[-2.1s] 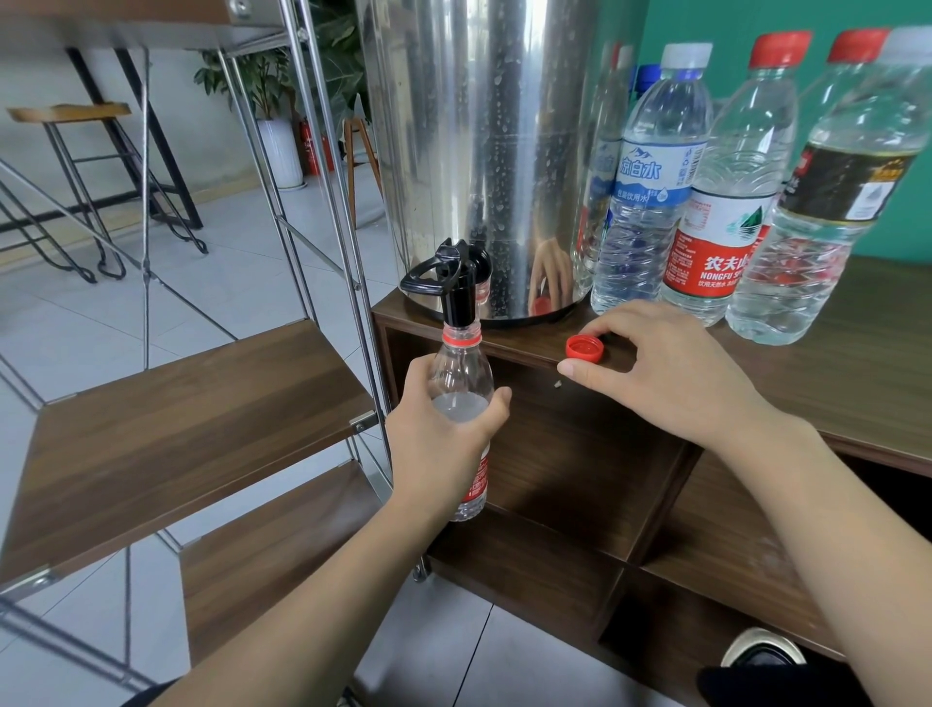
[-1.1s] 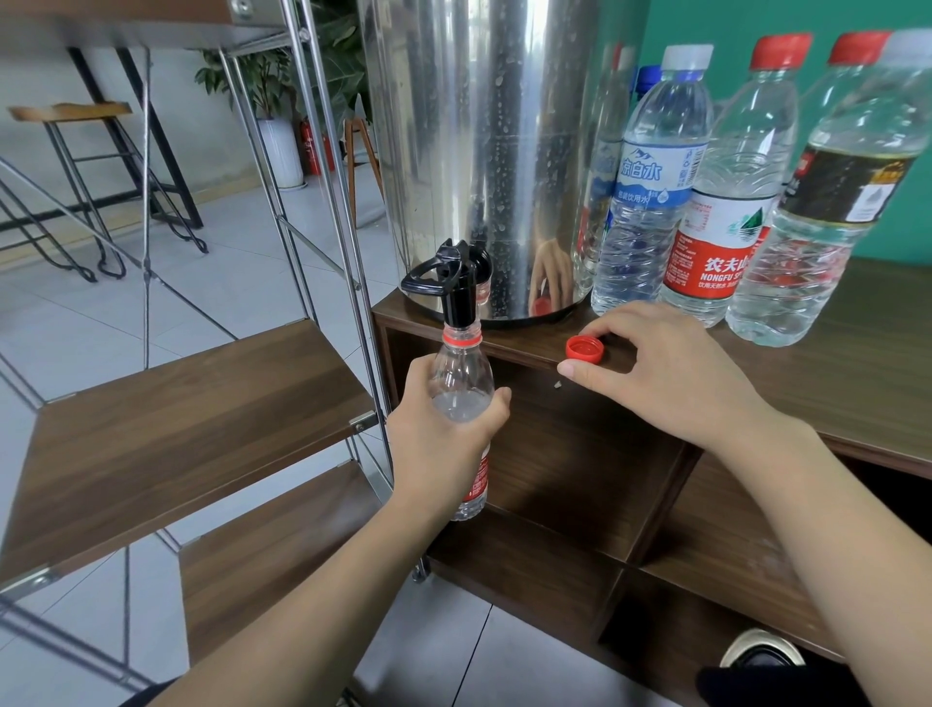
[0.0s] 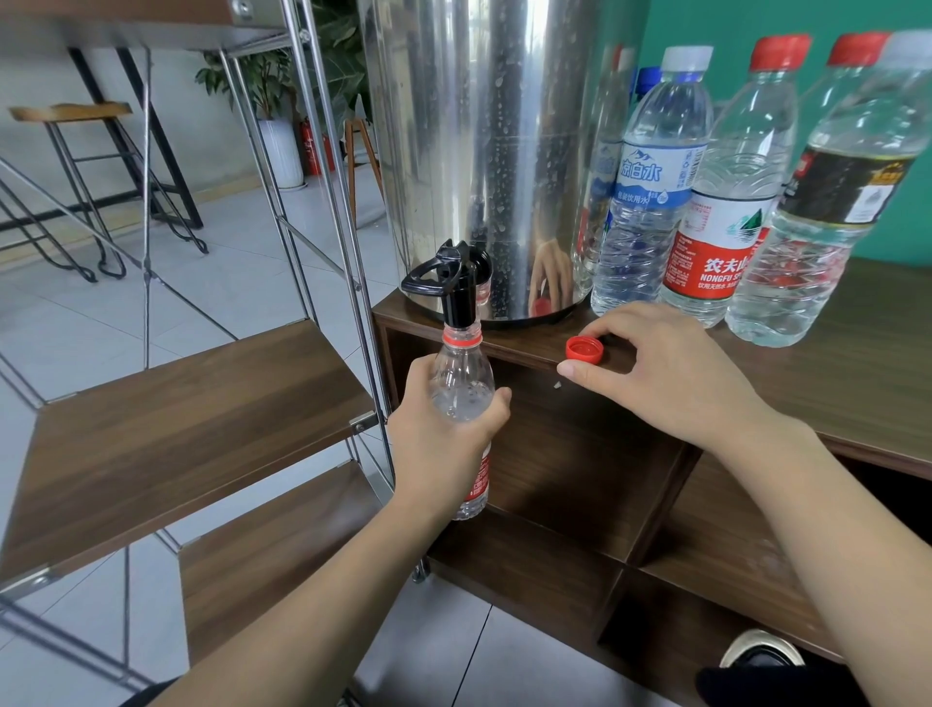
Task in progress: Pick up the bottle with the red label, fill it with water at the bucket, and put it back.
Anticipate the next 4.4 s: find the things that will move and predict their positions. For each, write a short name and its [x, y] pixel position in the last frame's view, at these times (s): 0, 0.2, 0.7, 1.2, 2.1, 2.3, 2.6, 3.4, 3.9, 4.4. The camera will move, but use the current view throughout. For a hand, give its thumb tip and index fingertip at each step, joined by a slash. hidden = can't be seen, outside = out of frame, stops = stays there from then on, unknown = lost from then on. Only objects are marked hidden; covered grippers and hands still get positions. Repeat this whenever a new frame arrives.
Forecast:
right hand: [565, 362]/[576, 342] [565, 363]/[576, 343] [565, 363]/[577, 342] [565, 362]/[577, 343] [563, 362]/[577, 343] [563, 360]/[580, 334] [523, 327]/[540, 293] [429, 292]/[438, 270] [430, 285]/[440, 268] [425, 276]/[438, 266]

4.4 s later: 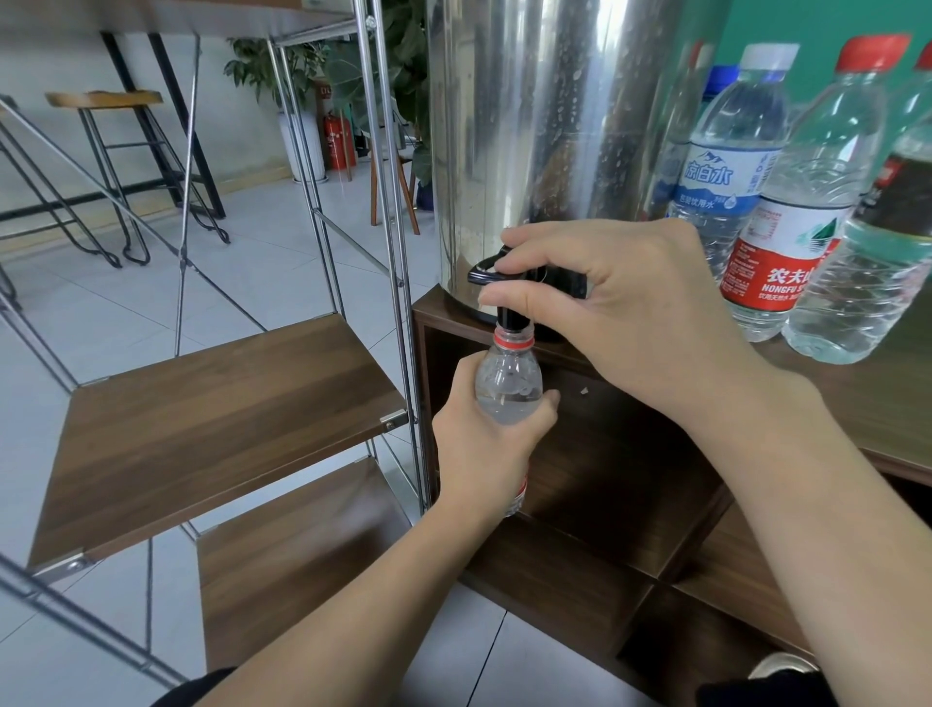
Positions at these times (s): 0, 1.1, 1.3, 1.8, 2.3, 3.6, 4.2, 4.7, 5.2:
clear bottle with red and white label: [507, 423] [506, 421] [505, 419] [510, 425] [514, 453] [589, 514] [690, 548] outside outside
red bottle cap: [633, 357] [633, 357] [633, 357] [617, 358] [599, 359] [659, 432] [816, 456] outside outside
black tap lever: [492, 270] [497, 236] [515, 213] stops
left hand: [555, 391]/[511, 360] [554, 391]/[509, 360] [554, 391]/[509, 360] [560, 399]/[514, 364] [563, 419]/[518, 384] [644, 521]/[615, 445] [743, 538]/[700, 460] outside outside
right hand: [495, 275]/[504, 265] [506, 223]/[514, 233] [551, 189]/[530, 216] [600, 340]/[622, 328] [582, 383]/[575, 334] [655, 455]/[623, 412] [779, 443]/[815, 463] outside outside

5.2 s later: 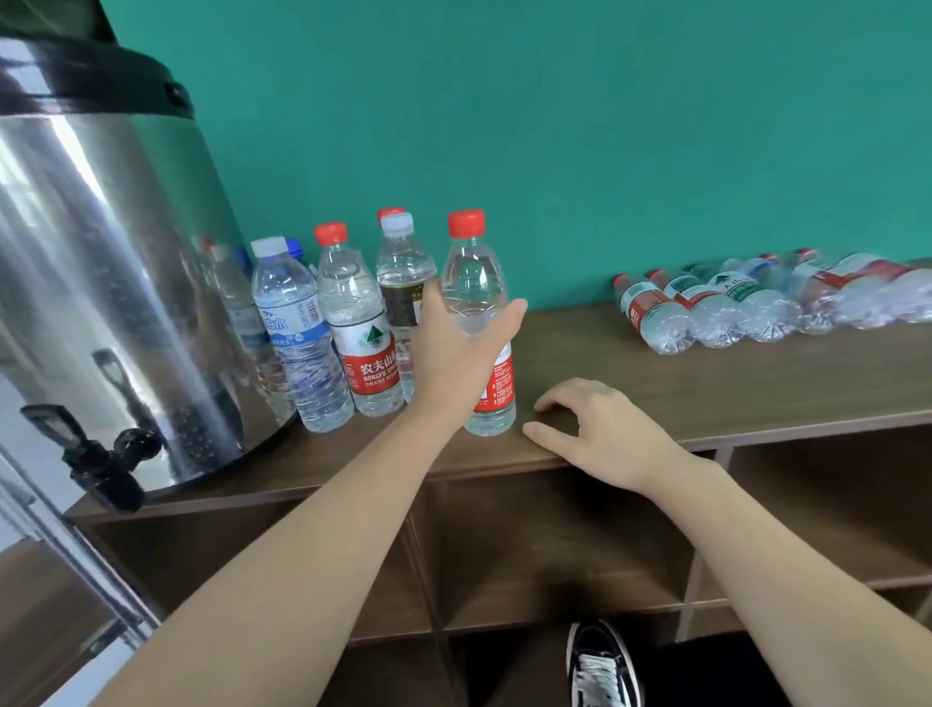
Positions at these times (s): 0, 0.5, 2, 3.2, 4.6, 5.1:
clear bottle with red and white label: [479, 327] [478, 324] [458, 294] stops
red bottle cap: [466, 223] [468, 222] [445, 210] stops
clear bottle with red, white and green label: [651, 313] [651, 313] [635, 309] [418, 447] [189, 614] [209, 615]
red bottle cap: [620, 281] [620, 281] [623, 284] [520, 377] [268, 501] [273, 480]
left hand: [522, 304]/[475, 283] [442, 432]/[426, 425] [447, 430]/[426, 425] [399, 498]/[378, 437] [245, 605]/[220, 544] [259, 592]/[231, 550]
right hand: [529, 426]/[539, 412] [467, 424]/[484, 376] [590, 342]/[616, 324] [491, 369]/[485, 368] [241, 523]/[226, 515] [256, 514]/[244, 476]

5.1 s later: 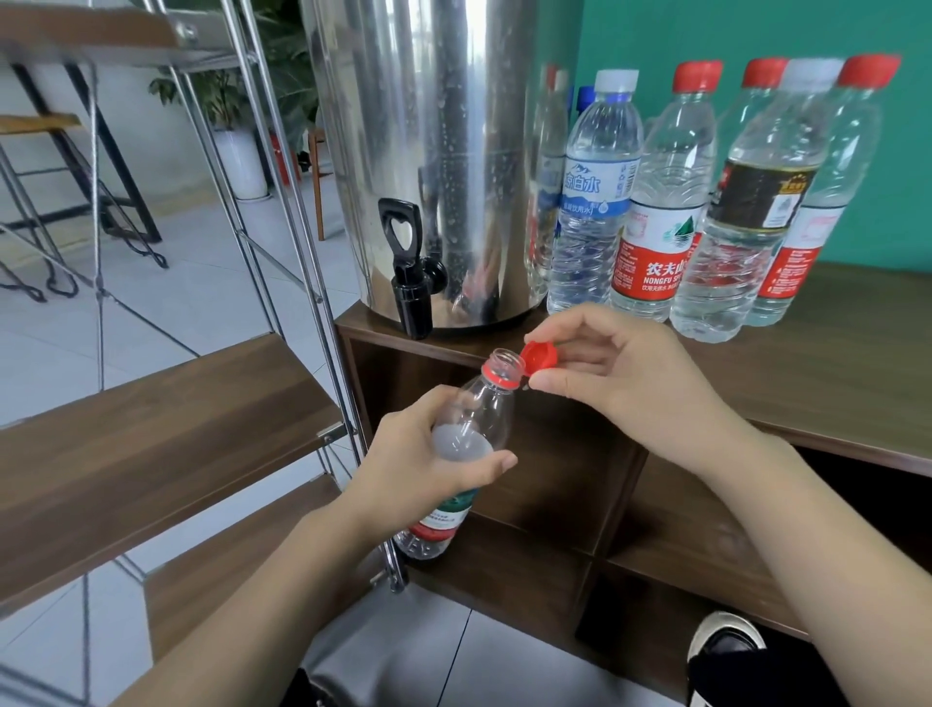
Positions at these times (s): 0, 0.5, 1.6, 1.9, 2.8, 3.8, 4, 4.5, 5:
black tap lever: [400, 230] [400, 230] [390, 243] [388, 287] [377, 291] stops
clear bottle with red, white and green label: [456, 459] [430, 440] [424, 431] stops
red bottle cap: [539, 357] [554, 347] hidden hidden [549, 349] stops
left hand: [510, 460]/[479, 409] [472, 420]/[424, 388] [462, 385]/[423, 358] [460, 381]/[430, 362] [458, 374]/[433, 371] stops
right hand: [537, 385]/[535, 343] [535, 347]/[552, 316] [385, 232]/[385, 214] [410, 288]/[406, 254] [537, 351]/[546, 338] [536, 354]/[553, 348] stops

